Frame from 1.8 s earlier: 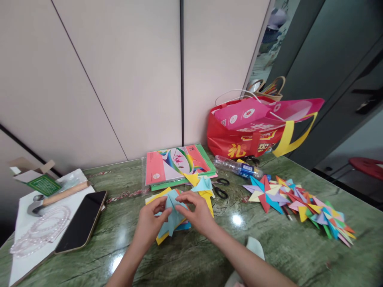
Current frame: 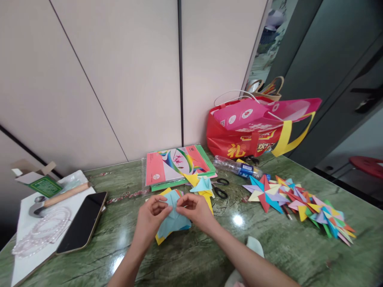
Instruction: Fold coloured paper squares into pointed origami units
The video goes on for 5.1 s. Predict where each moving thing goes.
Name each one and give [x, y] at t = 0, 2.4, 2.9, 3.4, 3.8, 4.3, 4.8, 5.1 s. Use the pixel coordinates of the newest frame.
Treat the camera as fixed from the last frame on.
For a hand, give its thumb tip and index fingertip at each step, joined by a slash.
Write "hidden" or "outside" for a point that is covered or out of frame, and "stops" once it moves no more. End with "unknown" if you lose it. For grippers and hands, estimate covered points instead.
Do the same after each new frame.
light blue origami paper: [172, 214] [166, 218] [165, 217] [168, 222] [171, 226] [172, 227] [173, 230] [173, 230]
left hand: [174, 208]/[168, 202] [163, 201]/[162, 208] [164, 201]/[163, 208] [168, 203]/[166, 213] [176, 208]/[173, 219] [180, 212]/[167, 226] stops

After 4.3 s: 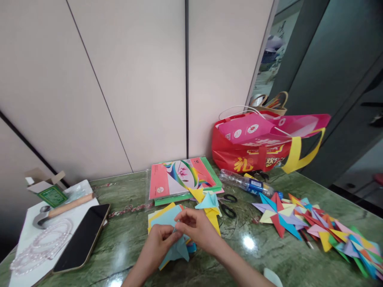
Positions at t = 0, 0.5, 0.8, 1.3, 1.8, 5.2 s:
light blue origami paper: [177, 249] [178, 252] [178, 252] [179, 252] [176, 240] [178, 224]
left hand: [186, 232]/[171, 247] [186, 232]/[173, 248] [188, 232]/[173, 248] [187, 233]/[167, 243] [178, 221]/[172, 237] unknown
right hand: [177, 225]/[177, 225] [176, 229]/[175, 228] [175, 233]/[179, 236] [178, 220]/[183, 229] [178, 224]/[175, 224] [186, 221]/[178, 222]

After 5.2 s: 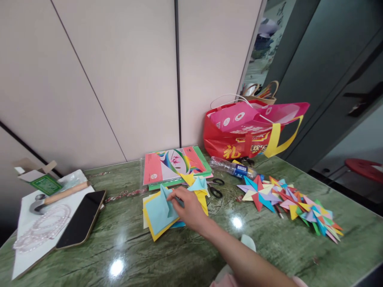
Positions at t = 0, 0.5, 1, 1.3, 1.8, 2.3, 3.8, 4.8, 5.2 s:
light blue origami paper: [168, 203] [167, 202] [172, 195] [165, 207] [166, 208] [160, 209] [164, 208] [167, 202] [168, 203]
right hand: [175, 200]/[168, 202] [175, 201]/[168, 201] [177, 193]/[174, 191] [171, 201]/[170, 195] [169, 206]/[169, 199] [167, 211]/[164, 206] [168, 217]/[173, 206] [168, 207]/[172, 206] [168, 204]/[171, 204]

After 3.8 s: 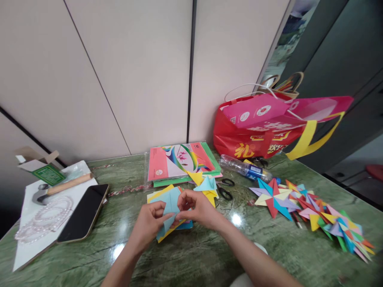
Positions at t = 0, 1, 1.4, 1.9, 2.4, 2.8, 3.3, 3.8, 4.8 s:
light blue origami paper: [171, 210] [175, 203] [176, 204] [177, 204] [179, 205] [178, 204] [175, 201] [179, 202] [170, 203]
left hand: [179, 216]/[173, 217] [180, 212]/[175, 214] [182, 215]/[175, 218] [185, 220]/[183, 214] [187, 217]/[183, 222] [186, 213]/[183, 217] [184, 214]/[186, 209] [182, 226]/[188, 199] [178, 211]/[166, 184]
right hand: [176, 220]/[181, 208] [176, 210]/[180, 207] [176, 206]/[179, 206] [177, 204]/[178, 203] [172, 212]/[176, 205] [175, 210]/[176, 201] [179, 201]/[183, 197] [184, 194]/[184, 190] [177, 198]/[175, 210]

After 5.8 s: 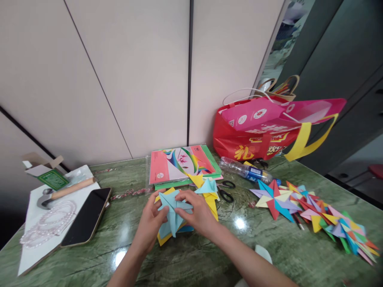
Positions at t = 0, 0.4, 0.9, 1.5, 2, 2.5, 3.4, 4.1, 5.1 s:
light blue origami paper: [172, 210] [174, 216] [171, 216] [170, 222] [170, 222] [164, 217] [171, 203] [173, 215] [179, 221]
left hand: [173, 204]/[166, 190] [174, 206]/[166, 197] [170, 203]/[165, 200] [178, 209]/[171, 207] [176, 211]/[173, 206] [175, 210]/[176, 213] [163, 200]/[166, 208] [172, 208]/[173, 206] [174, 209]/[172, 205]
right hand: [177, 210]/[176, 203] [180, 198]/[180, 205] [177, 206]/[175, 199] [174, 217]/[178, 208] [177, 213]/[175, 207] [176, 214]/[173, 214] [182, 199]/[176, 196] [179, 206]/[177, 199] [179, 209]/[177, 206]

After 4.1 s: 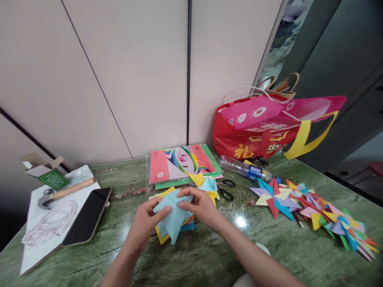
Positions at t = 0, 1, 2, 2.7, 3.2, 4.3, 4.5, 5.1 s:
light blue origami paper: [173, 214] [179, 219] [172, 209] [172, 199] [173, 206] [176, 206] [176, 205] [180, 212]
left hand: [172, 207]/[173, 205] [174, 208]/[172, 204] [174, 211]/[178, 209] [173, 205]/[167, 199] [173, 210]/[173, 208] [180, 212]/[178, 220] [182, 213]/[179, 221] [189, 218]/[182, 231]
right hand: [179, 205]/[177, 198] [179, 208]/[177, 205] [175, 203]/[177, 207] [177, 205]/[182, 200] [177, 215]/[179, 205] [177, 211]/[181, 207] [177, 211]/[178, 209] [175, 209]/[178, 211]

